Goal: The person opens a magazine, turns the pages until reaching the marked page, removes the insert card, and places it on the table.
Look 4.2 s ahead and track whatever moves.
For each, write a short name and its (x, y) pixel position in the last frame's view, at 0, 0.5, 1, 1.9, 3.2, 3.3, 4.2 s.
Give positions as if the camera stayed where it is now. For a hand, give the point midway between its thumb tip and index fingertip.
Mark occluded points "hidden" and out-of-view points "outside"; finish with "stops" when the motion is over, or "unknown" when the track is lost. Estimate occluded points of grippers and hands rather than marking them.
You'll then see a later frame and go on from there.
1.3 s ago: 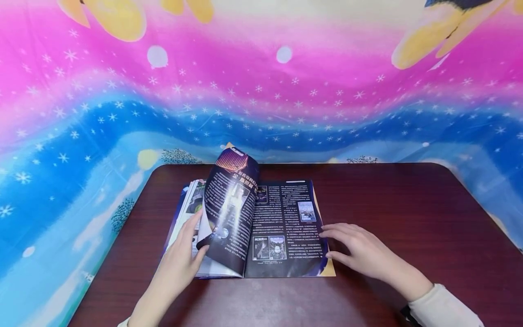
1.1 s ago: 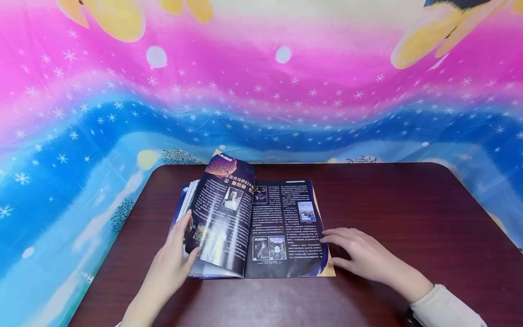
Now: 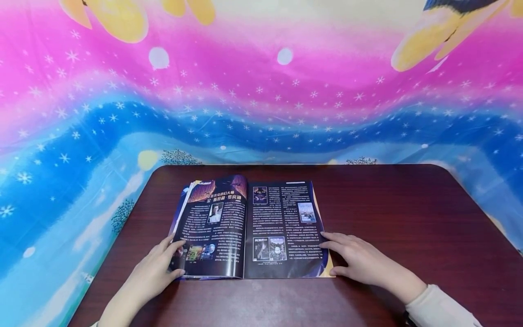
left hand: (187, 257) (188, 260) (187, 260) (241, 245) (222, 211) (216, 210) (186, 252)
right hand: (328, 261) (328, 260) (326, 252) (315, 229) (306, 214) (308, 215) (313, 220)

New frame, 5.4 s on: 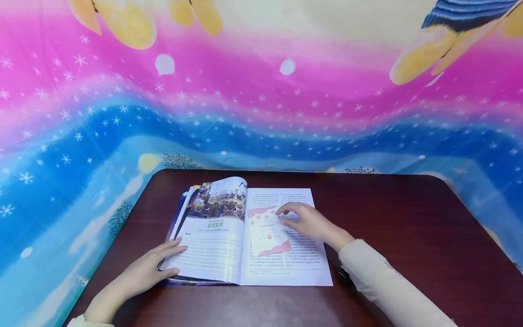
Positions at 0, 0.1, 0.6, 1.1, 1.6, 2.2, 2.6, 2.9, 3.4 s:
pink and white insert card: (269, 232) (269, 232) (269, 232) (268, 231) (268, 230) (295, 222) (318, 223) (341, 230) (344, 229)
right hand: (282, 220) (277, 217) (266, 213) (265, 214) (269, 208) (297, 197) (320, 198) (339, 204) (345, 204)

